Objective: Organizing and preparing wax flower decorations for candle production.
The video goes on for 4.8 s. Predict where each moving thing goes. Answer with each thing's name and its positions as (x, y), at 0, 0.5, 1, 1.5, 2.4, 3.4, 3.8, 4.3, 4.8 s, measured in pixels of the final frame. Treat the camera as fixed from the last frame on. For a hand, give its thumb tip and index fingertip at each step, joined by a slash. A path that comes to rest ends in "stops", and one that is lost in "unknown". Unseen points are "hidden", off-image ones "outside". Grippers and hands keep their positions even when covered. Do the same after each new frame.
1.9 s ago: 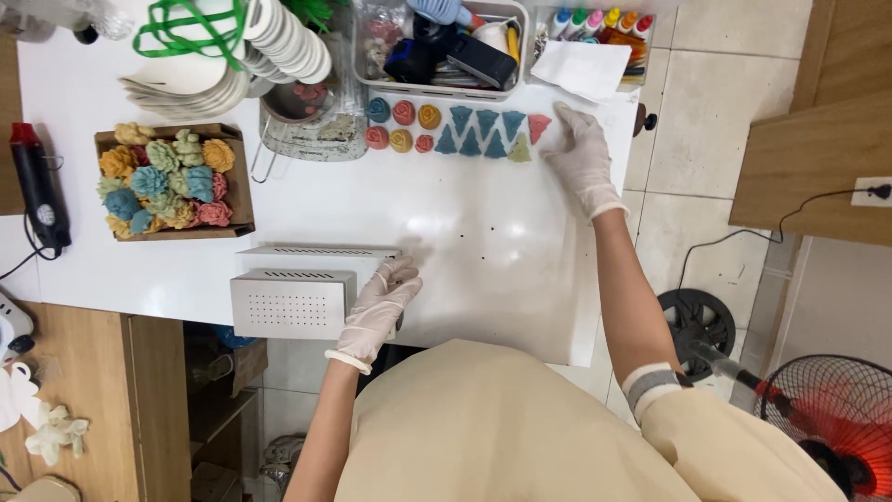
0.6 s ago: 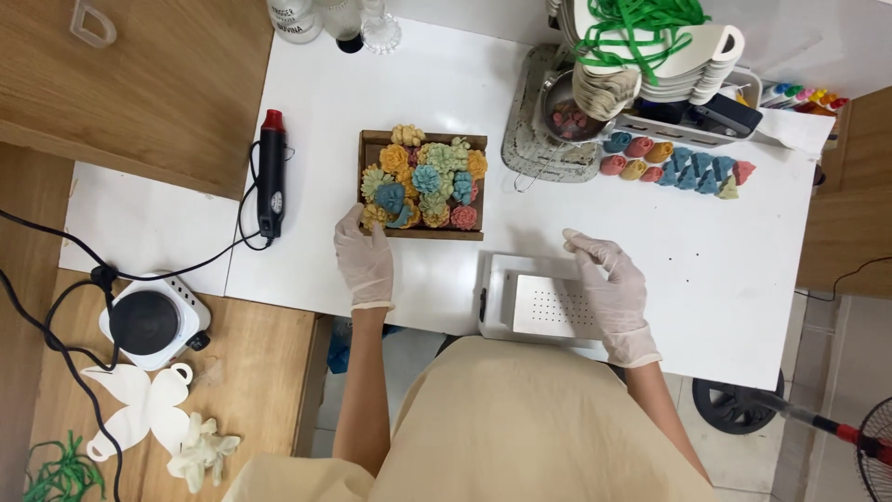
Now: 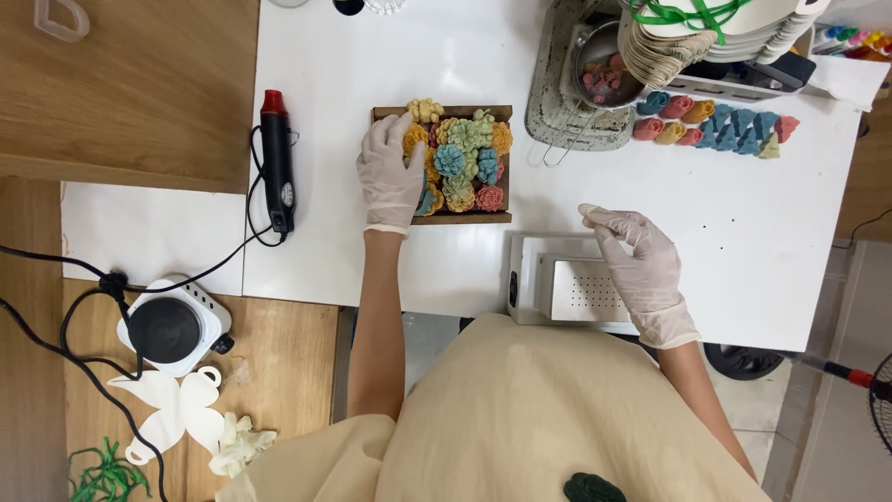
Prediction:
teal wax succulent: (449, 159) (442, 156) (439, 148) (550, 220) (830, 189) (809, 149) stops
left hand: (425, 148)/(404, 116) (452, 176)/(429, 142) (448, 170)/(427, 137) (549, 243)/(538, 196) (757, 291)/(756, 241) (761, 293)/(743, 252) (769, 293)/(744, 255) (750, 292)/(731, 250) (563, 235)/(545, 211)
right hand: (598, 230)/(587, 215) (606, 226)/(597, 214) (609, 227)/(599, 215) (573, 231)/(556, 210) (814, 191)/(807, 185) (792, 149)/(791, 143) (790, 149)/(790, 143) (814, 149)/(808, 146) (778, 188)/(772, 179)

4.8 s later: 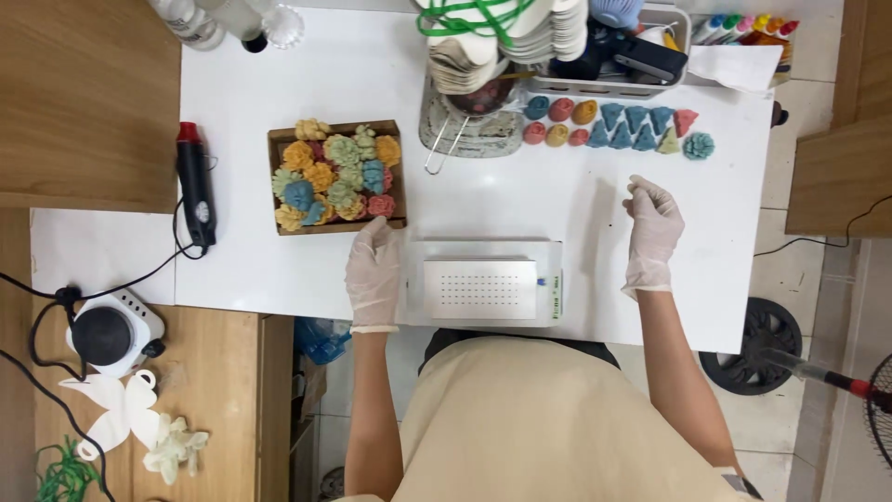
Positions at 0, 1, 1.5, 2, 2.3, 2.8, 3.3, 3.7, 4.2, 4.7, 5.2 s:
pale green wax succulent: (340, 151) (340, 151) (373, 166) (417, 186) (544, 238) (710, 164) (688, 133) (690, 130) stops
left hand: (397, 241)/(383, 219) (344, 171)/(321, 135) (352, 173)/(332, 127) (427, 200)/(412, 144) (558, 259)/(562, 203) (614, 268)/(619, 209) (605, 273)/(599, 221) (606, 278)/(599, 224) (601, 283)/(590, 231) (599, 287)/(589, 236) (590, 290)/(577, 243)
right hand: (640, 191)/(636, 183) (551, 221)/(549, 211) (530, 221)/(527, 211) (500, 232)/(502, 203) (558, 244)/(553, 221) (721, 164)/(716, 160) (699, 132)/(700, 125) (701, 128)/(701, 121) (704, 127)/(705, 124) (702, 129)/(704, 126) (709, 123)/(709, 118)

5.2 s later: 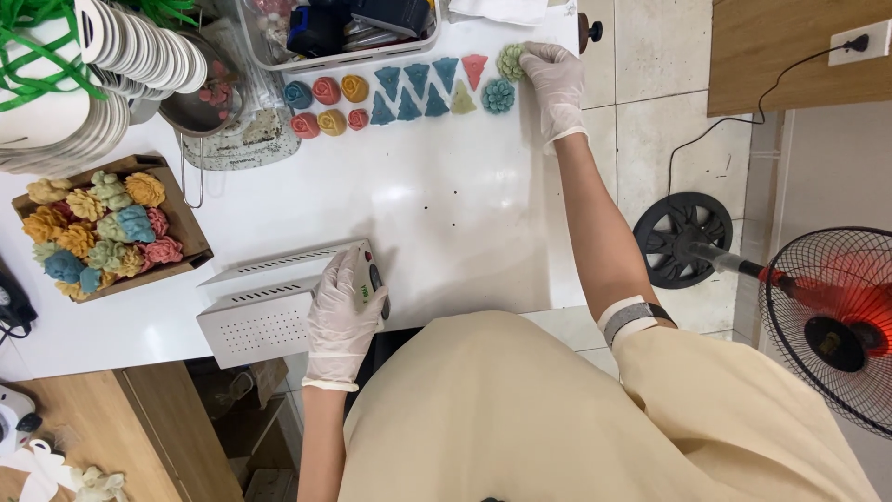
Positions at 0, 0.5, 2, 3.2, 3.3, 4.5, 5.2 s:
orange wax flower: (77, 237) (77, 237) (77, 237) (77, 237) (77, 237) (87, 207) (113, 187)
left hand: (385, 292)/(355, 247) (384, 294)/(353, 252) (381, 293)/(353, 250) (160, 299)/(135, 273) (126, 294)/(105, 272) (96, 267)/(28, 251) (83, 265)/(11, 252)
right hand: (523, 55)/(526, 46) (515, 53)/(514, 40) (507, 56)/(507, 43) (488, 144)/(484, 128) (458, 160)/(454, 144) (79, 216)/(71, 184) (107, 189)/(124, 177)

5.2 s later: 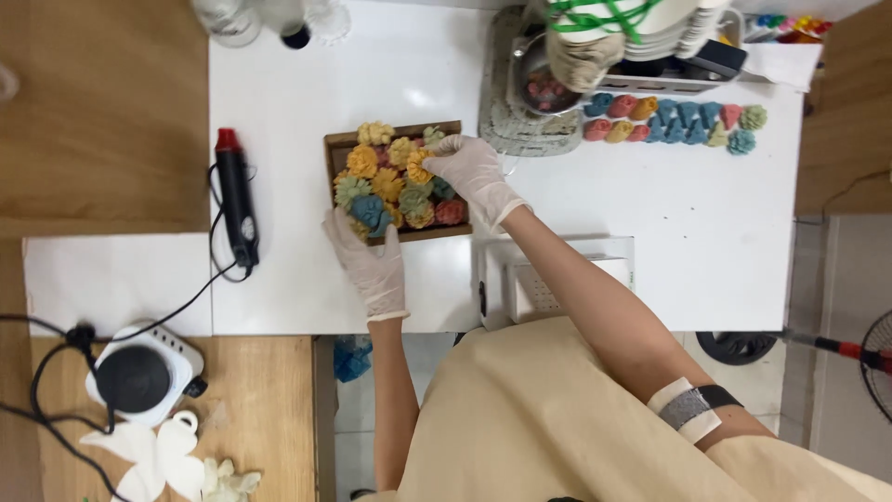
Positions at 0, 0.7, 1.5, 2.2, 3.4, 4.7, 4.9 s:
orange wax flower: (420, 166) (763, 175) (731, 145) (726, 146) (749, 142) (772, 149) (772, 149)
left hand: (398, 229)/(344, 205) (665, 265)/(658, 214) (732, 275)/(723, 230) (740, 277)/(736, 232) (729, 279)/(724, 236) (402, 265)/(385, 247) (415, 262)/(398, 241)
right hand: (431, 165)/(439, 159) (774, 178)/(770, 179) (745, 146)/(744, 140) (742, 147)/(740, 147) (764, 132)/(758, 111) (430, 158)/(432, 122) (405, 155)/(409, 125)

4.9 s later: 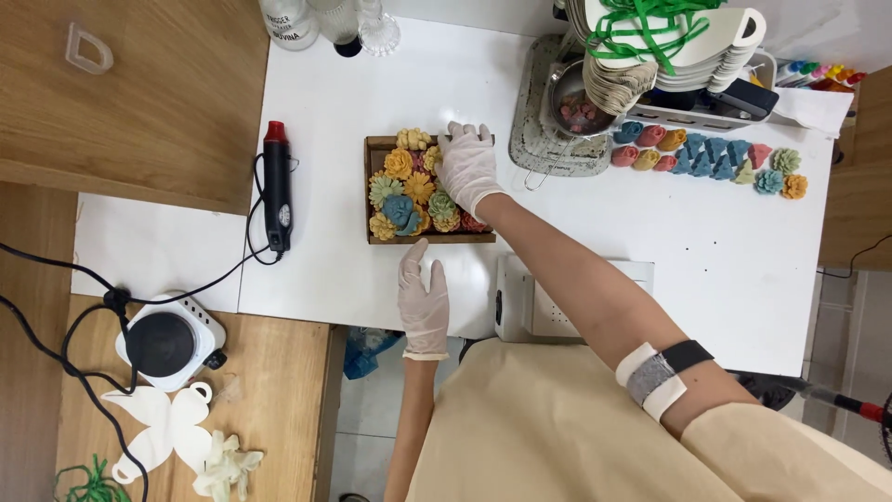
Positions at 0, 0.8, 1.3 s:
yellow wax flower: (433, 158) (569, 201) (814, 240)
left hand: (438, 264)/(424, 242) (527, 238)/(524, 212) (645, 287)/(640, 263)
right hand: (438, 163)/(445, 136) (581, 204)/(578, 193) (820, 241)/(813, 236)

